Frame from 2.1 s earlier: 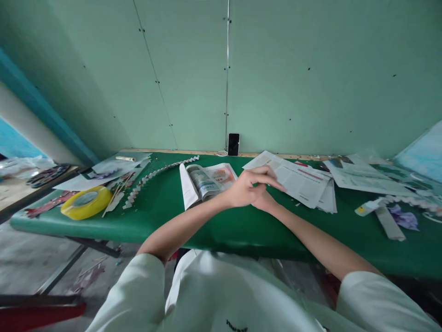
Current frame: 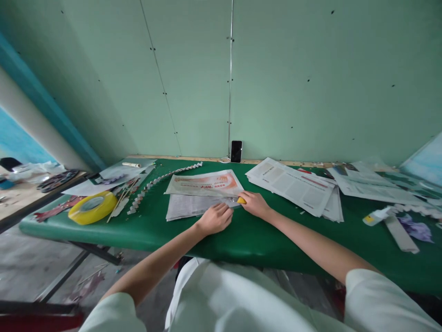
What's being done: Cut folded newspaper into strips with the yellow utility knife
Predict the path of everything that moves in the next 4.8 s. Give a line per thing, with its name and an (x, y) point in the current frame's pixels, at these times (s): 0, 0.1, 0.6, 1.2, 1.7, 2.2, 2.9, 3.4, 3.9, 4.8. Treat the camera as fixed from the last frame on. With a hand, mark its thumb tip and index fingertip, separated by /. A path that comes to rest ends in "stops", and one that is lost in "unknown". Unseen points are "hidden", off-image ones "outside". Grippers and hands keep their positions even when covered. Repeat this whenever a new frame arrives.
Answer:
yellow utility knife: (240, 201) (240, 201) (239, 201) (240, 201) (240, 201) (245, 199) (257, 201) (253, 211) (257, 206) (250, 207)
left hand: (230, 213)/(231, 215) (229, 214)/(231, 213) (224, 209)/(227, 202) (225, 210)/(228, 201) (223, 210)/(231, 196) (231, 205)/(242, 197) (235, 200)/(242, 195) stops
right hand: (242, 200)/(238, 199) (243, 201)/(236, 198) (241, 202)/(233, 199) (242, 203)/(234, 199) (240, 202)/(233, 198) (243, 202)/(239, 200) (258, 204)/(253, 201) (254, 211)/(242, 205) (256, 208)/(245, 201) (249, 209)/(243, 201)

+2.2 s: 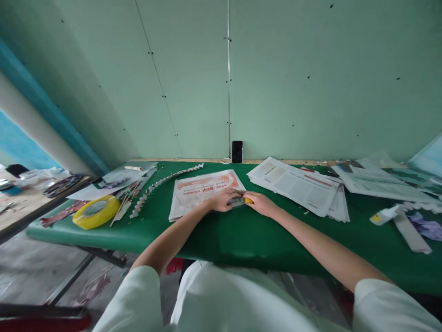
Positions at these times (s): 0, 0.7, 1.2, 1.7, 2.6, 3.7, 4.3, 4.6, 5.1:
yellow utility knife: (247, 200) (259, 201) (256, 211) (259, 207) (252, 207) (263, 199) stops
left hand: (233, 206)/(244, 197) (237, 201)/(244, 195) (238, 201)/(246, 195) (238, 201)/(248, 196) (239, 199)/(246, 194) (243, 202)/(247, 196) (244, 199)/(253, 195) stops
right hand: (245, 203)/(240, 201) (260, 205)/(256, 201) (256, 212)/(244, 206) (258, 209)/(247, 202) (251, 210)/(245, 201) (261, 200)/(262, 201) stops

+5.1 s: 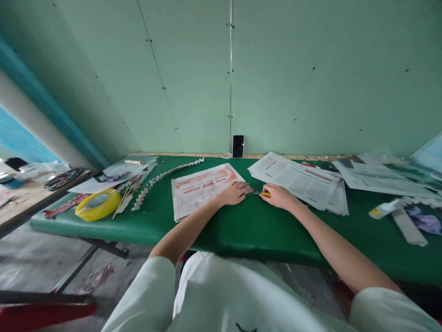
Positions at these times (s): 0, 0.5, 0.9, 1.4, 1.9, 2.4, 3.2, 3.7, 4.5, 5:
left hand: (245, 194)/(254, 190) (245, 193)/(253, 189) (245, 193)/(252, 188) (245, 193)/(252, 188) (243, 194)/(250, 188) (241, 192)/(244, 188) (241, 193)/(241, 183) stops
right hand: (260, 195)/(265, 196) (260, 194)/(265, 195) (260, 193)/(265, 195) (259, 193)/(265, 194) (259, 193)/(264, 195) (253, 198)/(255, 199) stops

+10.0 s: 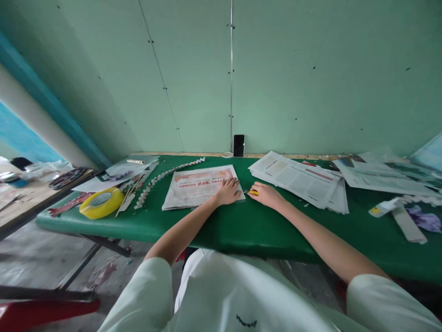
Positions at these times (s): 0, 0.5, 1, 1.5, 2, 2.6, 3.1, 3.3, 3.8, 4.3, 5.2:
yellow utility knife: (253, 193) (251, 192) (251, 189) (251, 190) (250, 190) (249, 188) (247, 186) (247, 186) (247, 185) (247, 192) (246, 190)
right hand: (249, 194)/(252, 195) (248, 193)/(251, 194) (247, 192)/(252, 193) (248, 192)/(252, 193) (246, 191)/(250, 192) (246, 189)/(249, 190) (244, 187)/(247, 188) (244, 187)/(246, 187) (244, 185)/(246, 185) (246, 194)/(248, 192) (245, 192)/(247, 191)

